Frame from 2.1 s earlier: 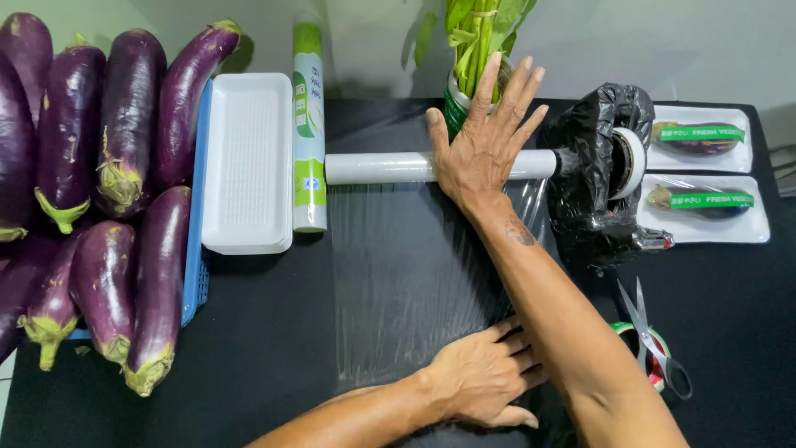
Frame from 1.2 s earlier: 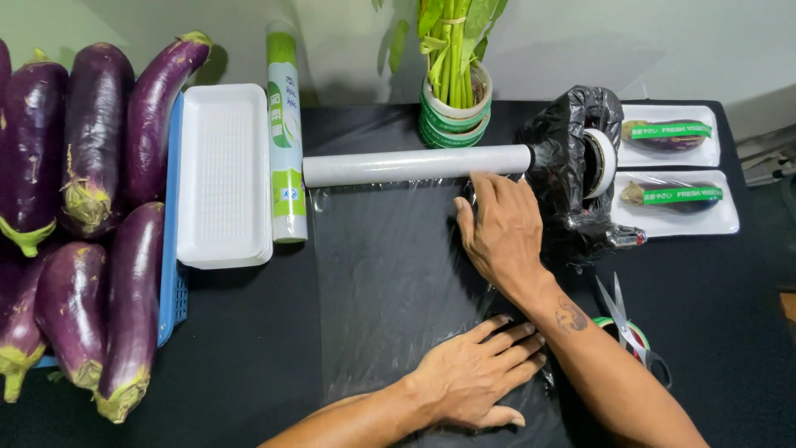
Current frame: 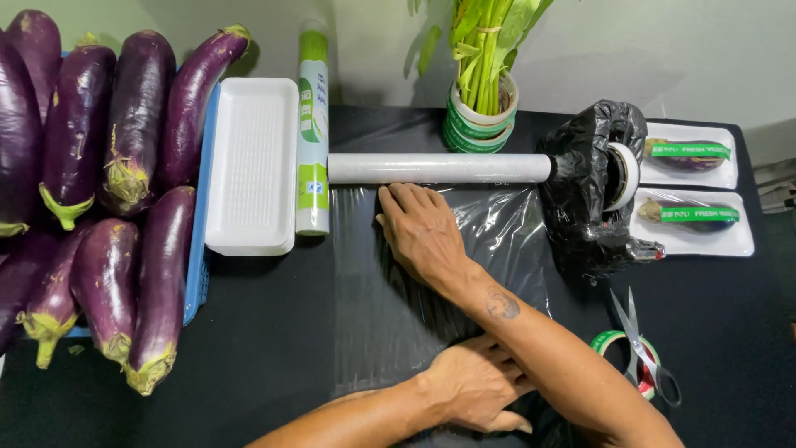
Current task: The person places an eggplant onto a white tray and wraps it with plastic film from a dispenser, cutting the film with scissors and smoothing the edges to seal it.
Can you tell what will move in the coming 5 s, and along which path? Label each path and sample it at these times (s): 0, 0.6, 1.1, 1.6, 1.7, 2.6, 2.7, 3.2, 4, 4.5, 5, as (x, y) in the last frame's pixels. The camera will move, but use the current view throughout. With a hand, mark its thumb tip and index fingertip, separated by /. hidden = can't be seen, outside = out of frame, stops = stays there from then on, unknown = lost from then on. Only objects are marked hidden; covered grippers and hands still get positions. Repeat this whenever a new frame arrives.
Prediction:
white foam tray: (252, 162) (252, 162) (252, 162) (252, 162) (252, 162) (252, 162) (252, 162) (252, 162) (259, 157) (258, 156) (273, 391)
clear plastic film sheet: (438, 301) (439, 299) (441, 302) (443, 304) (443, 303) (436, 317) (446, 317) (450, 317) (460, 348) stops
left hand: (530, 431)/(541, 372) (528, 428)/(549, 361) (530, 429)/(537, 376) (532, 430)/(553, 364) (533, 429)/(555, 364) (521, 414)/(528, 363) (468, 400)/(482, 362) outside (324, 240)/(297, 222) (256, 218)/(274, 240) outside
right hand: (381, 214)/(383, 193) (345, 219)/(331, 199) (405, 217)/(408, 190) (477, 210)/(488, 186) (485, 211)/(498, 188) (575, 353)/(568, 336) (581, 403)/(574, 388) outside (540, 387)/(523, 341) (566, 355)/(557, 315) (579, 356)/(567, 304)

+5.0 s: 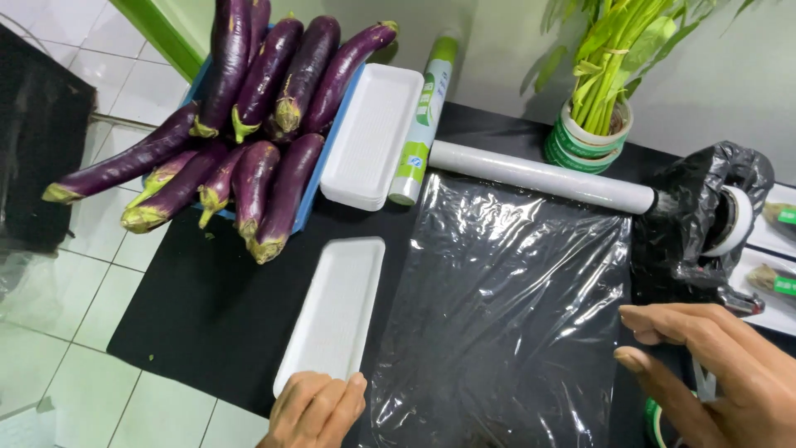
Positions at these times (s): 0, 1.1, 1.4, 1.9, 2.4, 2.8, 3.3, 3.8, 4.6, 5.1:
dark purple eggplant: (306, 75) (307, 68) (299, 70) (328, 70) (582, 343) (519, 338) (314, 289) (323, 286) (320, 288) (317, 296)
white foam tray: (331, 317) (319, 306) (319, 306) (319, 306) (319, 306) (319, 306) (319, 306) (317, 288) (313, 281) (314, 291)
clear plastic film sheet: (506, 317) (506, 317) (506, 317) (506, 317) (506, 317) (506, 317) (506, 317) (506, 317) (501, 325) (494, 337)
left hand: (364, 388)/(362, 384) (297, 102)/(281, 88) (293, 109)/(276, 92) (298, 109)/(301, 140) (580, 405)/(557, 376) (512, 392)/(495, 320) (324, 317)/(292, 287) (339, 321)/(296, 263) (342, 331)/(282, 269) (328, 339)/(276, 274)
right hand: (626, 355)/(625, 306) (584, 349)/(581, 310) (527, 328)/(526, 302) (527, 311)/(533, 275) (645, 300)/(633, 277) (583, 299)/(543, 300) (617, 285)/(597, 273) (607, 304)/(596, 285) outside outside

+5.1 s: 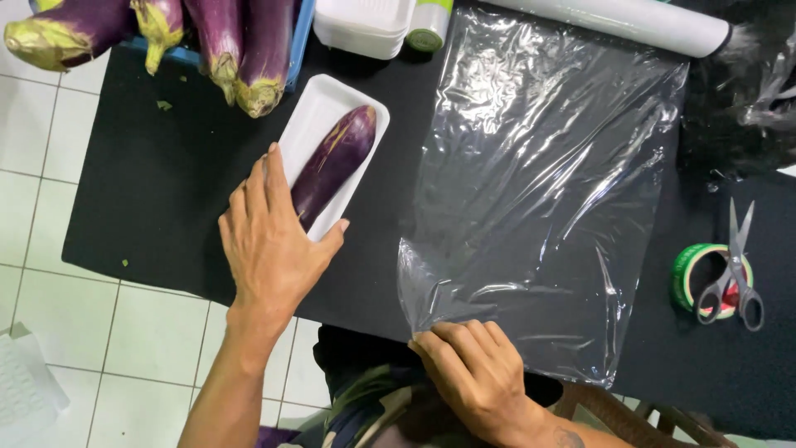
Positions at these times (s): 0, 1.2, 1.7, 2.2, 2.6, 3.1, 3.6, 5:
dark purple eggplant: (326, 174) (542, 231) (536, 227) stops
white foam tray: (322, 168) (545, 216) stops
clear plastic film sheet: (545, 205) (571, 210) (531, 206) (522, 202) (522, 194) (528, 200) (524, 202) (551, 204)
left hand: (342, 227)/(271, 149) (487, 253)/(551, 179) (436, 214)/(433, 227) (417, 224)/(418, 237) (412, 283)/(408, 270) (394, 264)/(395, 268) (387, 285)/(389, 286) (399, 216)/(396, 199)
right hand: (417, 339)/(426, 341) (528, 365)/(512, 380) (432, 332)/(437, 348) (654, 303)/(670, 275) (616, 298)/(621, 290) (616, 364)/(612, 356) (626, 375)/(614, 364) (687, 303)/(678, 285)

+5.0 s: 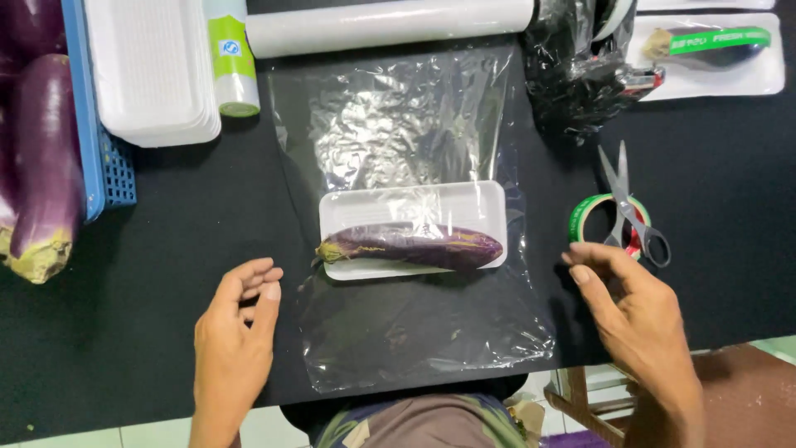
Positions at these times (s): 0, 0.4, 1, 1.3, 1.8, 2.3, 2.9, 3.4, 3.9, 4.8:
dark purple eggplant: (409, 246) (409, 246) (409, 246) (409, 246) (409, 246) (409, 246) (406, 243) (411, 210) (418, 161) (414, 164)
white foam tray: (413, 229) (413, 229) (413, 229) (413, 229) (413, 229) (413, 229) (410, 228) (410, 213) (419, 181) (418, 184)
clear plastic film sheet: (410, 218) (410, 218) (412, 207) (404, 208) (410, 212) (409, 211) (406, 198) (404, 165) (405, 132) (401, 120)
left hand: (270, 286)/(271, 264) (277, 84)/(287, 59) (291, 24)/(298, 12) (272, 93)/(259, 56) (303, 334)/(292, 334) (366, 296)/(379, 271) (365, 254)/(388, 238) (369, 239)/(385, 189) (357, 155)/(387, 134) (343, 176)/(383, 151)
right hand: (578, 270)/(571, 251) (517, 69)/(509, 55) (488, 0)/outside (519, 55)/(519, 48) (558, 339)/(559, 344) (504, 280)/(512, 253) (474, 256)/(472, 238) (498, 242)/(476, 191) (477, 203)/(469, 135) (488, 193)/(453, 139)

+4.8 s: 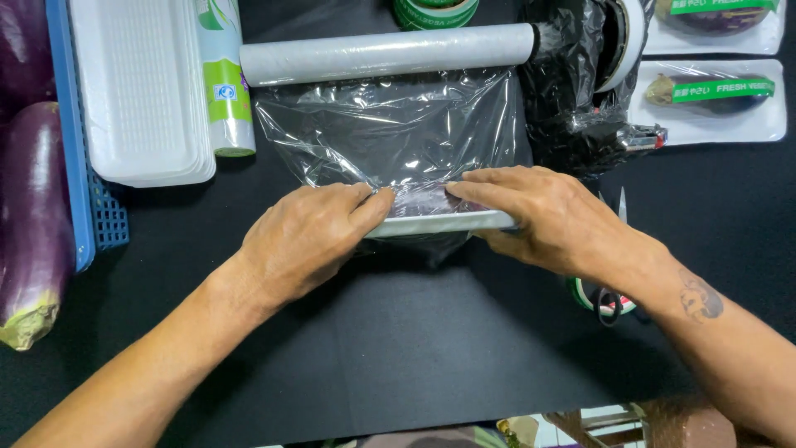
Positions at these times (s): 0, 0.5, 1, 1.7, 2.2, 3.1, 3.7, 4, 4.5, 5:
dark purple eggplant: (413, 200) (411, 205) (417, 262) (410, 283) stops
white foam tray: (417, 220) (414, 233) (421, 291) (419, 305) stops
clear plastic film sheet: (400, 156) (401, 163) (407, 200) (409, 223) (412, 211) (413, 207) (419, 205) (411, 207) (409, 207) (421, 200)
black-handled scissors: (616, 268) (616, 268) (616, 268) (616, 268) (616, 268) (629, 257) (651, 262) (662, 238) (611, 206) (599, 204)
left hand: (340, 216)/(381, 195) (382, 233)/(394, 234) (404, 306)/(419, 296) (388, 180)/(395, 125) (382, 75)/(376, 49) (386, 86)/(381, 34) (417, 79)/(414, 43) (406, 77)/(408, 38) (407, 83)/(412, 35) (434, 96)/(462, 69)
right hand: (487, 237)/(453, 184) (512, 220)/(474, 204) (477, 286)/(464, 277) (449, 346)/(459, 299) (445, 301)/(430, 288) (634, 307)/(655, 272) (668, 317)/(659, 270) (663, 270)/(634, 252) (620, 234)/(582, 220) (615, 235)/(574, 216)

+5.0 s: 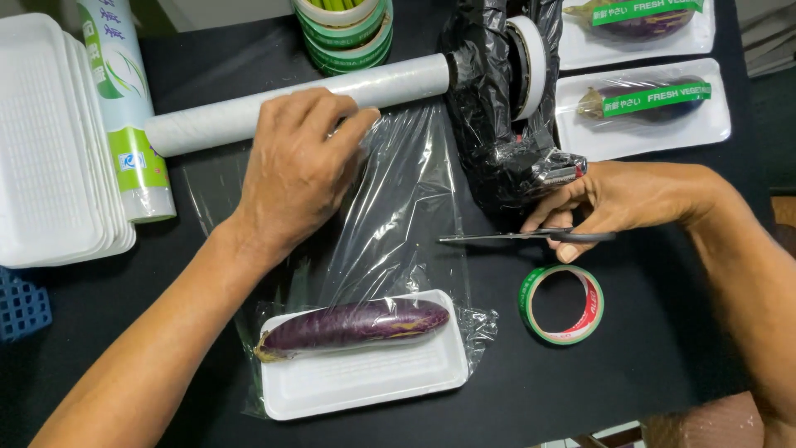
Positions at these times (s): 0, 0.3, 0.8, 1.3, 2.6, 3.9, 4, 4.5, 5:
clear plastic film sheet: (346, 249) (339, 243) (338, 248) (340, 249) (331, 231) (326, 226) stops
black-handled scissors: (532, 235) (529, 237) (527, 238) (523, 243) (508, 245) (464, 256) (463, 256) (443, 258) (418, 260)
left hand: (349, 140)/(369, 112) (435, 352)/(450, 310) (427, 370)/(450, 342) (427, 366)/(450, 341) (454, 218)/(462, 224) (465, 223)/(474, 217) (479, 228)/(472, 220) (488, 216)/(475, 216) (475, 194)/(465, 204)
right hand: (560, 260)/(523, 239) (560, 260)/(523, 239) (556, 265)/(520, 245) (550, 268)/(516, 247) (541, 280)/(510, 251) (495, 290)/(473, 267) (490, 292)/(469, 262) (473, 300)/(454, 267) (457, 302)/(439, 260)

